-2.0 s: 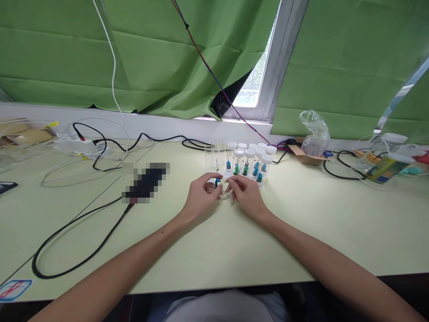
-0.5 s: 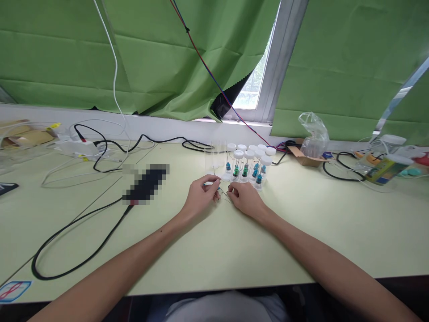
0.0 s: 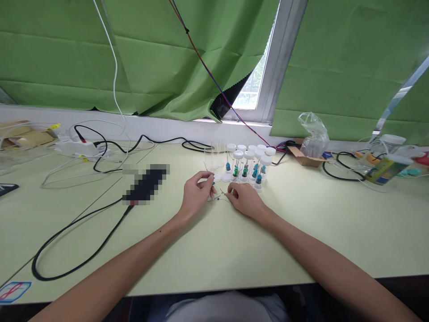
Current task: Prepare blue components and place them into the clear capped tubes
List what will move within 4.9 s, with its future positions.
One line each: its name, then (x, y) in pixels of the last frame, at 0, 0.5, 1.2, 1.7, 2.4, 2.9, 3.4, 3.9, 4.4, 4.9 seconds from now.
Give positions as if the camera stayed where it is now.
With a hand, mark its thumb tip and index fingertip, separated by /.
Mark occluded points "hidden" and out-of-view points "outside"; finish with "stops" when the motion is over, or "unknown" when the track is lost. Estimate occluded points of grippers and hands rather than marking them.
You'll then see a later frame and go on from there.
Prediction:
left hand: (216, 176)/(215, 178) (211, 172)/(211, 174) (223, 184)/(220, 181) (226, 187)/(223, 181) (226, 189)/(224, 184) (226, 189)/(224, 185) (227, 188)/(225, 185) (227, 188)/(224, 185) (227, 187)/(224, 185) (224, 184)/(223, 182)
right hand: (230, 194)/(229, 196) (237, 181)/(232, 176) (231, 191)/(227, 189) (232, 191)/(229, 190) (232, 188)/(228, 189) (231, 190)/(230, 191) (229, 194)/(229, 192) (228, 191)/(231, 191) (227, 186)/(228, 188) (224, 187)/(229, 191)

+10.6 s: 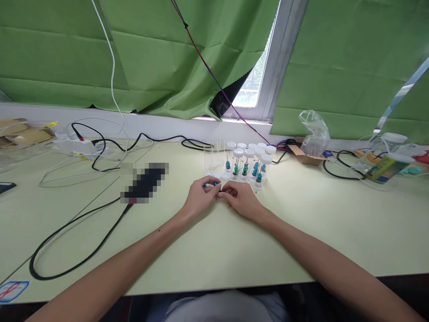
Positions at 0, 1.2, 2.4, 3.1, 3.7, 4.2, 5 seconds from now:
right hand: (220, 194)/(221, 196) (221, 192)/(221, 197) (221, 189)/(223, 193) stops

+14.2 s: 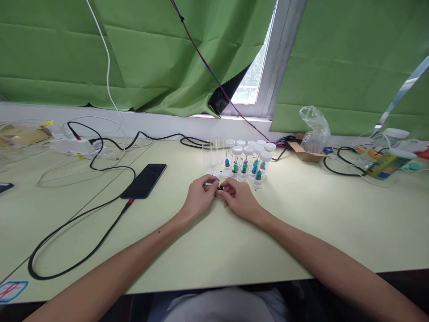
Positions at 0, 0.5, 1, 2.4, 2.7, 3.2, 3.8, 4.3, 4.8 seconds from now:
right hand: (218, 191)/(220, 191) (219, 192)/(219, 190) (219, 192)/(219, 191) (219, 193)/(217, 191) (218, 192)/(220, 193) (219, 191)/(220, 192) (220, 189)/(222, 192) (219, 184)/(225, 191) (222, 181)/(226, 188)

